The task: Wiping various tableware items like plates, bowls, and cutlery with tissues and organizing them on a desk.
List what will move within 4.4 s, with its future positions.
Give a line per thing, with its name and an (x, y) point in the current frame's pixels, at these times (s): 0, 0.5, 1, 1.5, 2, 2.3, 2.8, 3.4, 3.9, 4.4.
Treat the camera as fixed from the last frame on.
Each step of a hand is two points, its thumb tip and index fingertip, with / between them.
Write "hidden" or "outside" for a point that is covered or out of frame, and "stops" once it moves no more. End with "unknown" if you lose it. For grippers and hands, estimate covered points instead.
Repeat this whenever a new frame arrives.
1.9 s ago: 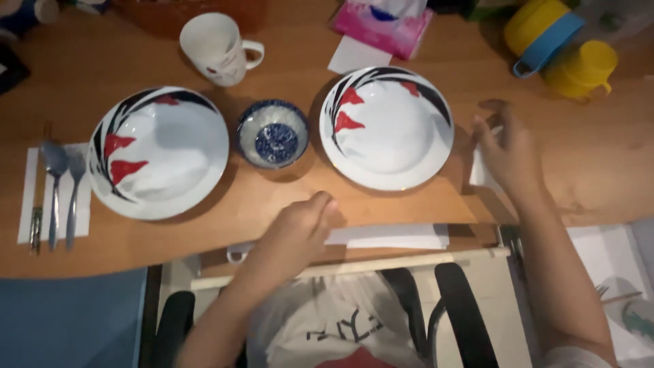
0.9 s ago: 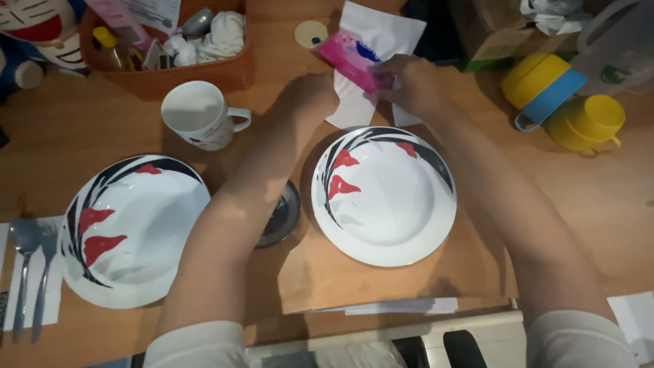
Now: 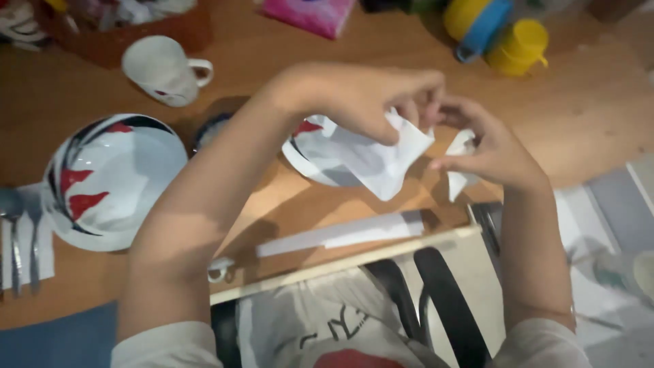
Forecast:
crumpled white tissue: (460, 169) (482, 219) (494, 210) (494, 202) (489, 186) (489, 186) (491, 184) (469, 119) (523, 156) (588, 200)
flat folded white tissue: (386, 155) (462, 182) (457, 126) stops
left hand: (388, 142)/(429, 108) (470, 162)/(492, 130) (452, 207)/(458, 184) (444, 203)/(448, 177) (448, 201)/(447, 175) stops
right hand: (435, 167)/(435, 109) (471, 184)/(486, 171) (490, 180)/(499, 160) (470, 164)/(466, 143) (459, 155)/(457, 134) (459, 154)/(455, 130) (461, 153)/(455, 131) (452, 86)/(431, 70) (509, 127)/(496, 103) (587, 165)/(591, 152)

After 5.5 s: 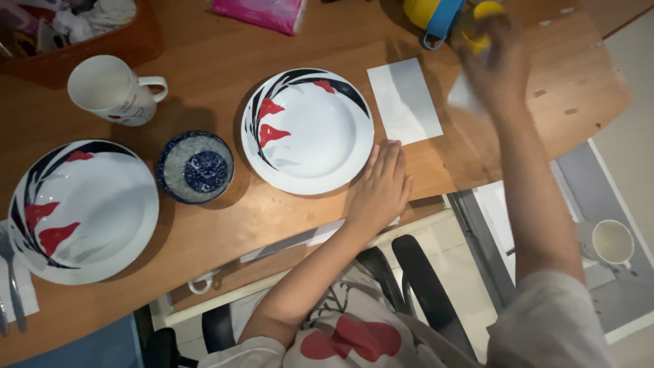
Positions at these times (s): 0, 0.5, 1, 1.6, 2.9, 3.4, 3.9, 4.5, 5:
crumpled white tissue: (465, 94) (469, 64) (472, 37) (492, 80) hidden hidden (552, 28) hidden hidden
stacked yellow and blue cups: (434, 15) (441, 1) outside (500, 12) outside stops
yellow plastic cup: (480, 26) (480, 26) (480, 26) (470, 43) (413, 31) stops
pair of wooden chopsticks: (548, 235) (548, 235) (548, 235) (548, 235) (548, 235) (548, 235) (548, 235) (548, 235) outside
left hand: (411, 178)/(400, 150) (410, 177)/(403, 150) (411, 180)/(405, 155) (408, 180)/(403, 156) (411, 182)/(408, 154) (414, 178)/(407, 153) (409, 181)/(402, 156) (519, 293)/(534, 282) (522, 277)/(542, 271)

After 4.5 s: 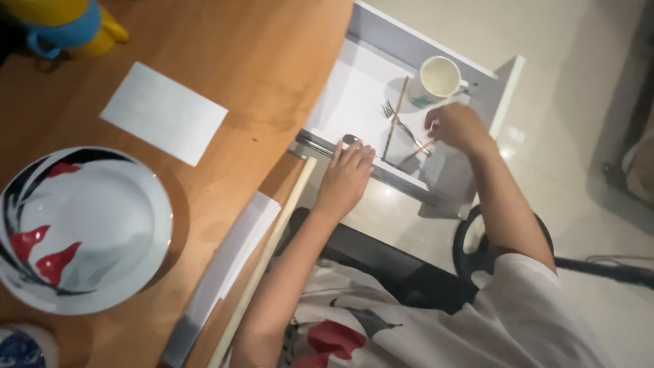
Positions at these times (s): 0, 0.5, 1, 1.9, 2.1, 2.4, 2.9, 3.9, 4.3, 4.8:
crumpled white tissue: hidden hidden hidden hidden (257, 158) (96, 239) outside outside outside outside
pair of wooden chopsticks: (401, 133) (397, 115) (393, 104) (330, 48) (214, 54) outside outside outside outside outside
left hand: (370, 168)/(373, 150) (364, 155)/(371, 138) (356, 155)/(368, 137) (318, 155)/(316, 131) (224, 163)/(219, 133) (68, 251)/(91, 236) outside outside outside outside/(0, 285)
right hand: (433, 131)/(429, 125) (426, 129)/(424, 130) (393, 117)/(397, 115) (331, 91)/(334, 85) (207, 127)/(213, 118) outside outside outside outside outside

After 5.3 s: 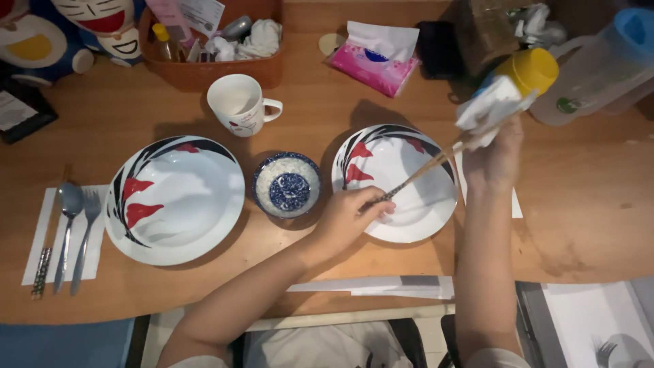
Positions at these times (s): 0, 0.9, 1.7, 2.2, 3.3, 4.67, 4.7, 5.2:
crumpled white tissue: (493, 108) (432, 131) (424, 127) (365, 164) (380, 160) (388, 175) (387, 175) (456, 133)
pair of wooden chopsticks: (441, 158) (417, 128) (427, 132) (399, 113) (408, 116) (426, 134) (428, 134) (448, 160)
left hand: (389, 206)/(388, 204) (379, 196)/(379, 198) (380, 198)/(382, 198) (373, 194)/(377, 191) (366, 189)/(372, 194) (374, 199)/(384, 211) (374, 200)/(383, 211) (387, 214)/(392, 217)
right hand: (494, 115)/(492, 98) (446, 134)/(444, 112) (433, 140)/(437, 120) (390, 171)/(389, 153) (390, 166)/(397, 143) (396, 177)/(393, 160) (397, 178)/(394, 160) (472, 134)/(452, 121)

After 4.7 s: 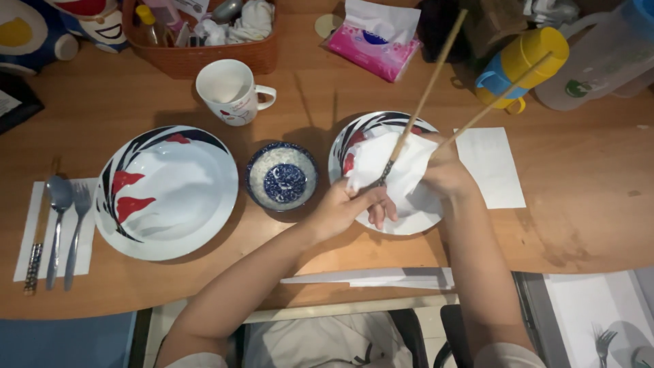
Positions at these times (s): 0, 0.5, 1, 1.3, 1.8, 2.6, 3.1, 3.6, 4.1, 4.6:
crumpled white tissue: (392, 164) (466, 120) (418, 147) (493, 107) (394, 158) (529, 88) (406, 122) (387, 144) (398, 129) (377, 147)
pair of wooden chopsticks: (436, 121) (458, 149) (453, 129) (462, 164) (436, 122) (461, 166) (376, 89) (366, 90) (391, 96) (380, 97)
left hand: (379, 191)/(388, 202) (393, 206)/(398, 209) (389, 203)/(395, 201) (396, 216)/(400, 223) (392, 205)/(395, 202) (394, 218)/(396, 223) (366, 178)/(372, 174) (363, 174)/(364, 171) (368, 182)/(367, 176) (367, 184)/(367, 175)
right hand: (402, 167)/(399, 148) (484, 121)/(462, 107) (422, 160)/(421, 140) (496, 108)/(486, 91) (410, 159)/(414, 131) (526, 104)/(527, 81) (421, 127)/(420, 106) (401, 145)/(391, 133) (392, 153)/(391, 136) (389, 169)/(389, 142)

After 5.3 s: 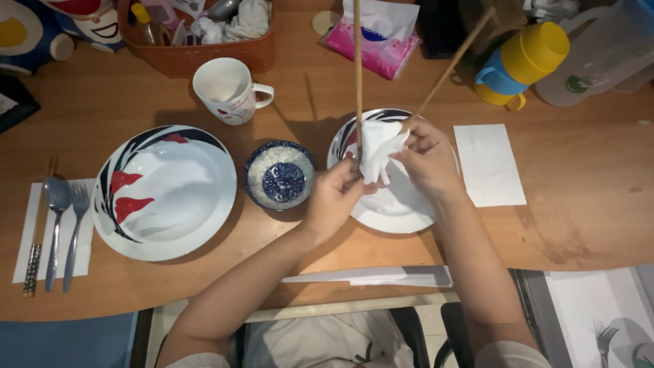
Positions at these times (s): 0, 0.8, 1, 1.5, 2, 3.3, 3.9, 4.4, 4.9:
crumpled white tissue: (380, 146) (376, 144) (425, 102) (372, 141) (396, 116) (402, 122) (367, 137) (471, 83) (517, 68)
pair of wooden chopsticks: (391, 97) (388, 91) (430, 115) (393, 95) (397, 96) (415, 104) (378, 93) (434, 127) (433, 126)
left hand: (366, 178)/(372, 168) (365, 176)/(372, 168) (379, 183)/(378, 182) (373, 179)/(375, 178) (370, 173)/(379, 161) (376, 184)/(381, 178) (369, 177)/(377, 171) (386, 191)/(388, 187) (387, 194)/(392, 189)
right hand: (394, 151)/(396, 135) (388, 150)/(391, 134) (440, 115)/(443, 101) (394, 147)/(395, 133) (406, 128)/(409, 109) (416, 137)/(420, 117) (384, 158)/(386, 143) (477, 109)/(484, 97) (519, 92)/(529, 77)

